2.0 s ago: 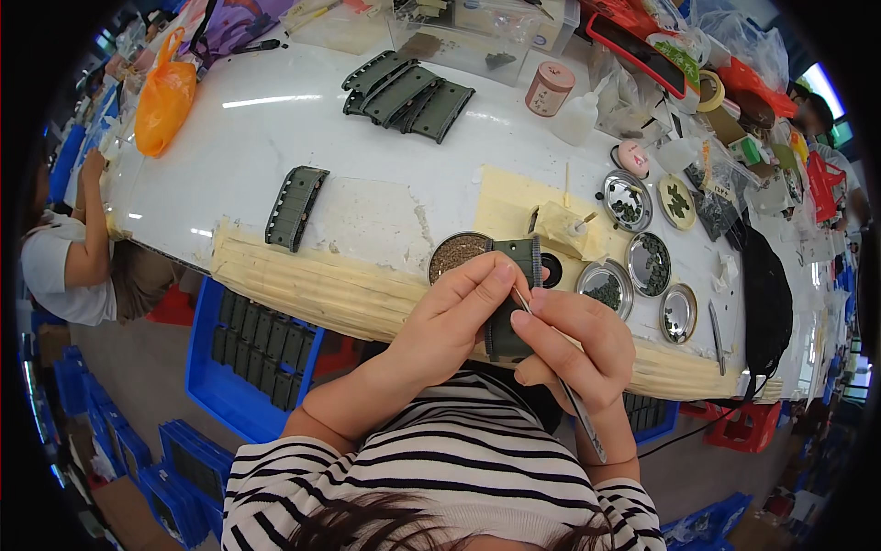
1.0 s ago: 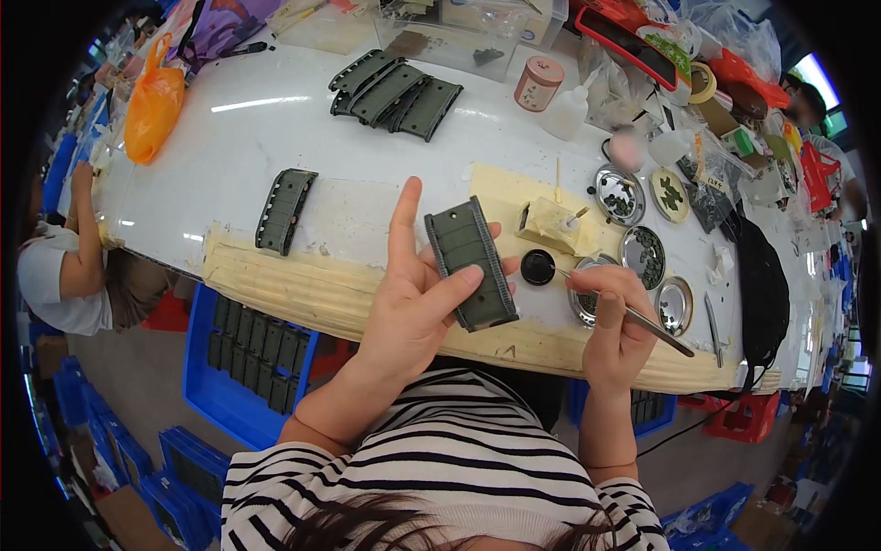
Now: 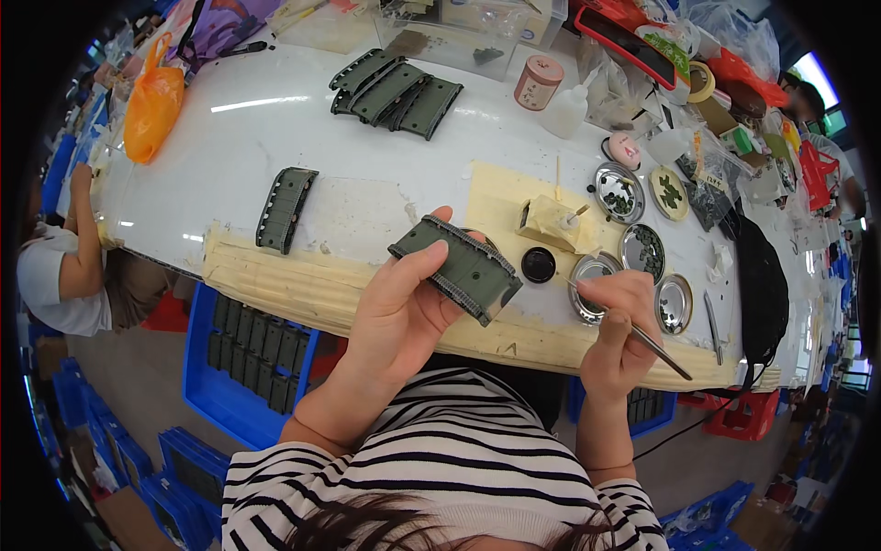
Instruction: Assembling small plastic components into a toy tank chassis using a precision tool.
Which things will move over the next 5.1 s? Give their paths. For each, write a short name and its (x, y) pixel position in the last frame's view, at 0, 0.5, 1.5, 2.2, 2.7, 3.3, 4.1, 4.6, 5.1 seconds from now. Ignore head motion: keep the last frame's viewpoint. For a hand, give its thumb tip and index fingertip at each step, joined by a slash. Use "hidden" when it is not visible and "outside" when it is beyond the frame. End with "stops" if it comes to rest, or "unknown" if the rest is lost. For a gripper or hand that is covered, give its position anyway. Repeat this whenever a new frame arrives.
dark green toy tank chassis: (457, 269) (472, 266) (470, 263) (479, 265) (492, 265) (484, 240) (497, 267) (484, 269) (485, 268)
metal tweezers: (636, 332) (601, 360) (596, 359) (576, 378) (609, 405) (596, 415) (617, 396) (593, 390) (595, 391)
left hand: (429, 244)/(449, 217) (444, 244)/(462, 217) (446, 244)/(460, 214) (450, 246)/(467, 209) (414, 216)/(491, 213) (418, 208)/(499, 235) (444, 227)/(471, 216) (456, 249)/(445, 207) (458, 251)/(443, 207)
right hand: (598, 306)/(584, 286) (574, 347)/(539, 319) (565, 344)/(534, 313) (523, 385)/(528, 328) (568, 421)/(563, 373) (531, 408)/(546, 376) (572, 395)/(564, 347) (545, 375)/(544, 343) (561, 391)/(545, 341)

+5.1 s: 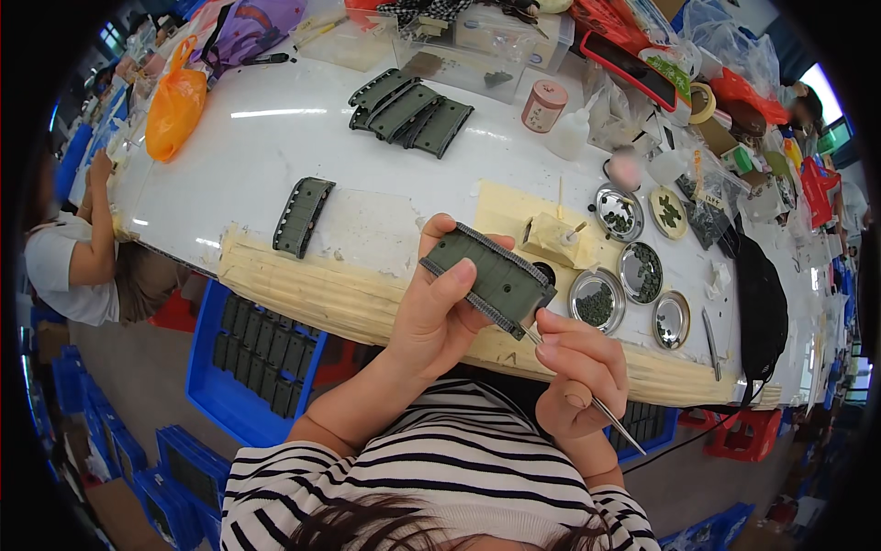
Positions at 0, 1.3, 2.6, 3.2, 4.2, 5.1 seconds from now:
dark green toy tank chassis: (489, 278) (509, 277) (519, 336) (517, 359) (500, 339) (517, 324)
metal tweezers: (588, 393) (605, 403) (610, 375) (693, 334) (679, 281) (583, 390)
left hand: (464, 261)/(452, 220) (438, 237)/(497, 253) (470, 332)/(476, 245) (517, 360)/(543, 337) (508, 331)/(522, 290) (528, 312)/(533, 323)
right hand: (555, 391)/(541, 345) (582, 426)/(562, 362) (525, 385)/(599, 360) (687, 277)/(687, 275) (657, 275)/(661, 265) (544, 338)/(553, 319)

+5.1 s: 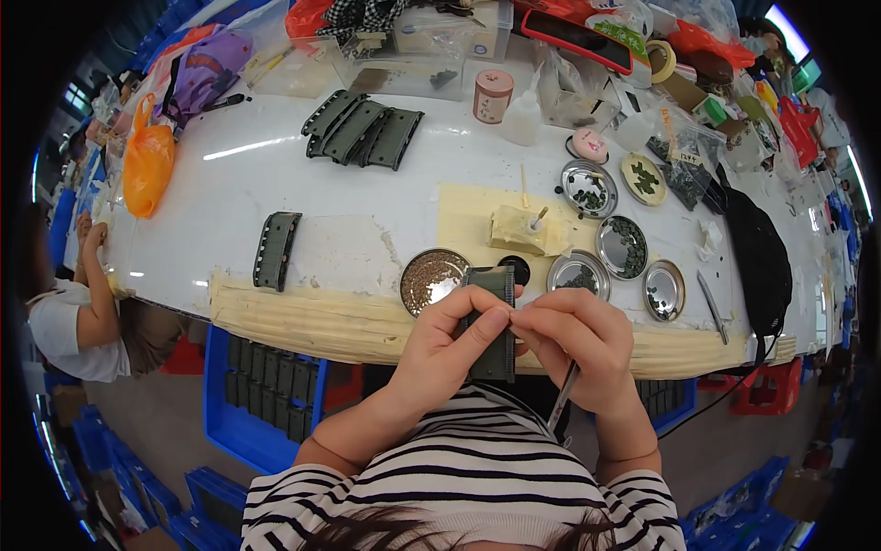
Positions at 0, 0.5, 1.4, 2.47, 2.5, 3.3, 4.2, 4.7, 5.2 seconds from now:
dark green toy tank chassis: (490, 324) (493, 326) (498, 336) (483, 336) (484, 337) (491, 339) (492, 342) (498, 342) (507, 330)
metal tweezers: (567, 382) (571, 370) (577, 375) (678, 294) (678, 295) (688, 295) (566, 365) (537, 383) (561, 388)
left hand: (499, 310)/(508, 320) (498, 335)/(478, 257) (504, 345)/(500, 273) (495, 330)/(498, 278) (496, 330)/(500, 279) (503, 334)/(509, 287) (512, 352)/(512, 284) (508, 355)/(511, 280) (507, 357)/(513, 277)
right hand: (520, 333)/(523, 313) (543, 315)/(545, 292) (546, 326)/(542, 300) (674, 299)/(667, 281) (675, 301)/(667, 283) (673, 286)/(671, 273) (513, 317)/(519, 303) (521, 329)/(515, 310) (512, 338)/(516, 315)

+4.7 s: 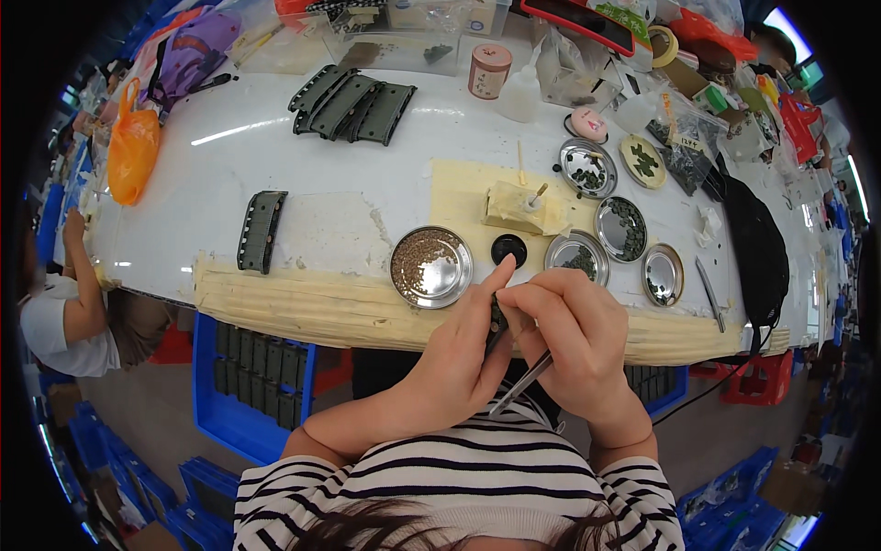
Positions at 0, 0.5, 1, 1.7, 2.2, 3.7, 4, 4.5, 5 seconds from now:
dark green toy tank chassis: (496, 325) (505, 313) (513, 308) (487, 315) (483, 318) (464, 300) (471, 309) (479, 314) (479, 315)
metal tweezers: (537, 369) (562, 375) (571, 369) (640, 346) (566, 377) (578, 222) (661, 266) (629, 266) (627, 267)
thin glue applicator needle: (541, 191) (541, 191) (541, 191) (541, 191) (541, 191) (541, 192) (576, 200) (539, 228) (535, 229)
left hand: (504, 339)/(509, 260) (503, 341)/(511, 257) (510, 338)/(513, 251) (491, 333)/(506, 288) (489, 336)/(502, 293) (441, 245)/(484, 252) (448, 244)/(504, 246) (454, 246)/(513, 253) (456, 246)/(513, 257)
right hand: (519, 312)/(515, 292) (511, 321)/(516, 297) (518, 316)/(524, 294) (578, 296)/(593, 277) (522, 325)/(522, 298) (557, 209)/(551, 186) (594, 201)/(594, 188) (563, 222)/(552, 210) (560, 224)/(550, 212)

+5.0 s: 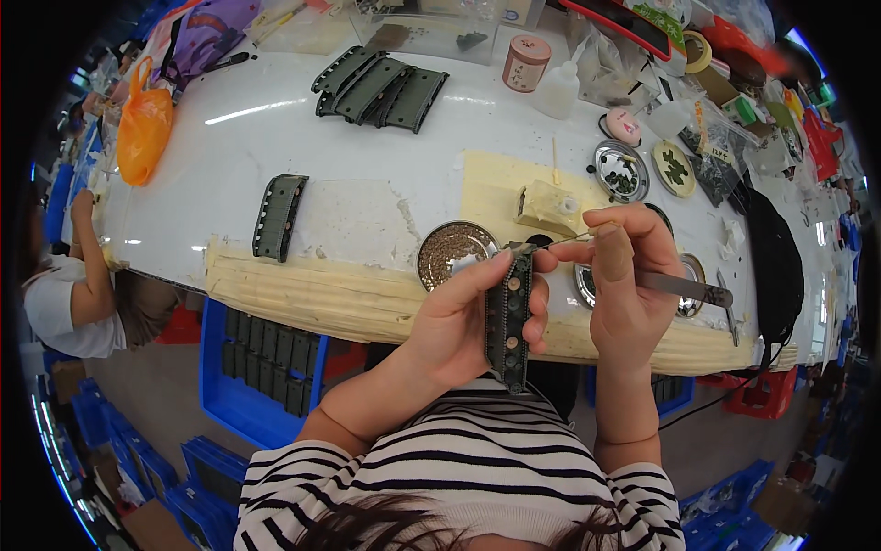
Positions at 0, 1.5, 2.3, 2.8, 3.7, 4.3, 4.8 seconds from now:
dark green toy tank chassis: (509, 318) (507, 308) (504, 291) (502, 298) (507, 299) (516, 307) (507, 303)
metal tweezers: (663, 282) (655, 302) (601, 238) (642, 300) (612, 362) (554, 395) (665, 380)
thin glue applicator needle: (578, 237) (577, 261) (575, 197) hidden hidden hidden hidden
left hand: (489, 245)/(547, 261) (535, 320)/(537, 262) (463, 264)/(525, 248) (455, 247)/(531, 264) (457, 259)/(531, 271) (485, 281)/(539, 280) (457, 259)/(537, 270)
right hand: (601, 233)/(591, 219) (595, 249)/(591, 243) (578, 197)/(588, 190) (594, 246)/(603, 217) (546, 310)/(561, 267) (499, 345)/(512, 289) (619, 325)/(642, 274)

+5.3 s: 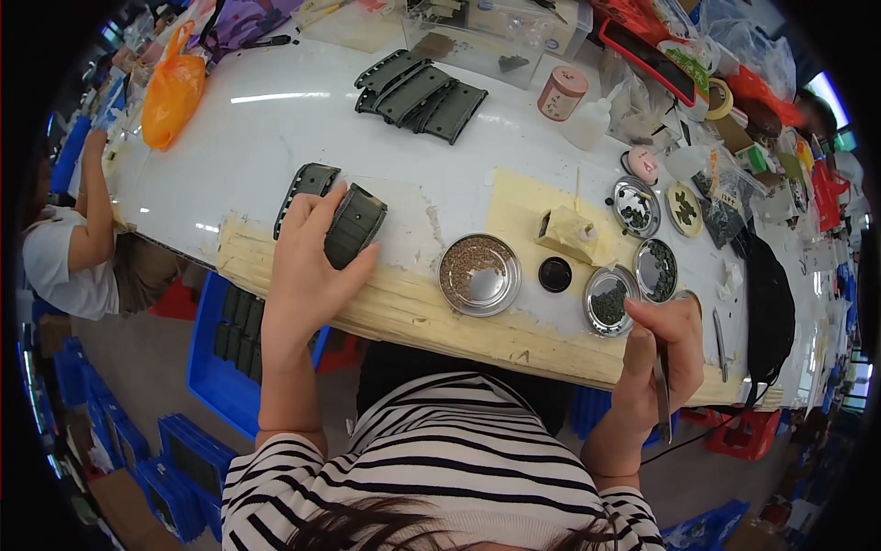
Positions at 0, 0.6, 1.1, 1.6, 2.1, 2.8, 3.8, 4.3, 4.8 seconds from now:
metal tweezers: (661, 375) (661, 392) (651, 391) (563, 402) (674, 387) (653, 312) (603, 396) (620, 378) (616, 374)
dark green toy tank chassis: (381, 67) (392, 64) (393, 63) (497, 356) (519, 317) (525, 322) (530, 315) (535, 321) (536, 320)
left hand: (364, 244)/(343, 193) (409, 58)/(378, 51) (391, 74)/(383, 40) (474, 378)/(525, 315) (488, 322)/(520, 268) (517, 322)/(528, 277) (533, 308)/(542, 321) (520, 296)/(544, 311) (522, 297)/(548, 311)
right hand: (626, 321)/(631, 303) (628, 337)/(633, 324) (612, 334)/(621, 326) (506, 394)/(531, 312) (705, 388)/(647, 314) (621, 302)/(622, 295) (552, 389)/(564, 339) (581, 361)/(574, 330) (582, 358)/(571, 329)

